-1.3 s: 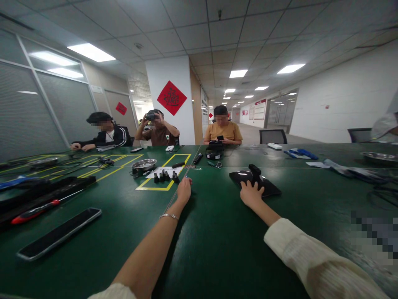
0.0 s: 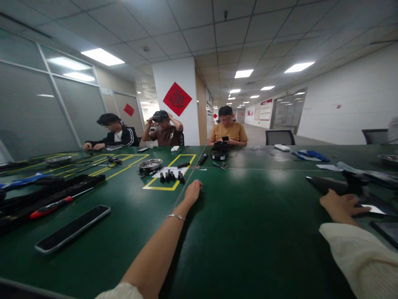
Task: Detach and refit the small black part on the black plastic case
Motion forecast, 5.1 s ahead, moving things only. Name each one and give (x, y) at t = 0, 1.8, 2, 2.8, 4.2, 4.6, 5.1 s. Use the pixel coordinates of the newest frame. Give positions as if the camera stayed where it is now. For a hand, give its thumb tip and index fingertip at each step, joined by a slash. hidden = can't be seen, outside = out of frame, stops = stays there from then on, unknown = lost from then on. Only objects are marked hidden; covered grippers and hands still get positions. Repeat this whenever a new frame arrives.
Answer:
black plastic case: (354, 197) (348, 195) (348, 195) (348, 195) (348, 195) (341, 189) (335, 185)
small black plastic part: (354, 183) hidden hidden (261, 173) (202, 231) stops

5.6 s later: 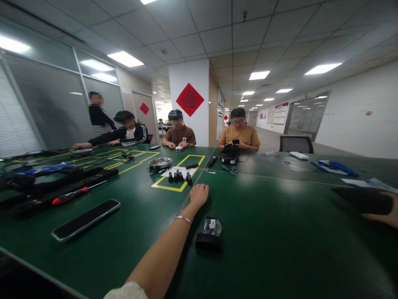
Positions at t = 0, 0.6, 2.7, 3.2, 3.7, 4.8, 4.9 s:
black plastic case: (366, 202) (255, 215) (255, 241) stops
left hand: (207, 186)/(206, 190) (205, 188)/(206, 191) (206, 188)/(203, 184) (205, 187)/(202, 182) (206, 187)/(203, 182) (210, 192)/(212, 188) (210, 191)/(212, 188)
right hand: (359, 193)/(382, 194) (242, 228)/(250, 205) unknown

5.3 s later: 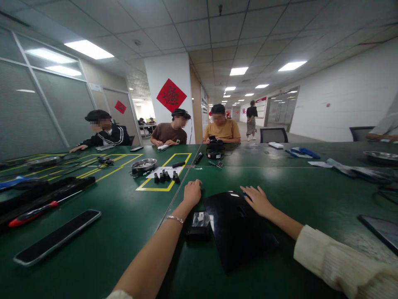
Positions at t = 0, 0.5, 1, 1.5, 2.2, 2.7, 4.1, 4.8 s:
small black plastic part: (199, 232) (199, 232) (199, 232) (199, 232) (199, 232) (199, 232) (242, 201) (239, 204)
small clear plastic bag: (201, 219) (201, 219) (201, 219) (201, 219) (201, 219) (201, 219) hidden (246, 184)
right hand: (245, 196)/(241, 188) (245, 196)/(241, 188) (246, 196)/(241, 188) (246, 196)/(241, 188) (246, 197)/(241, 189) (216, 221)/(208, 207) (233, 193)/(233, 191) (243, 180)/(243, 182)

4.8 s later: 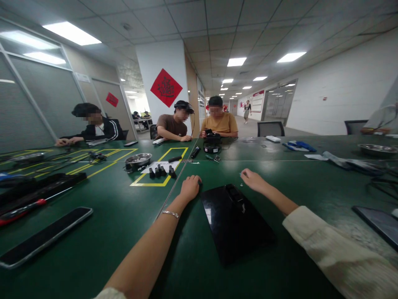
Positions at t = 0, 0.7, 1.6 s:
small clear plastic bag: (243, 178) (224, 175) (189, 172)
left hand: (197, 183)/(200, 182) (218, 181)/(220, 176) (188, 171)/(192, 175)
right hand: (240, 174)/(240, 176) (226, 172)/(226, 178) (228, 184)/(229, 190)

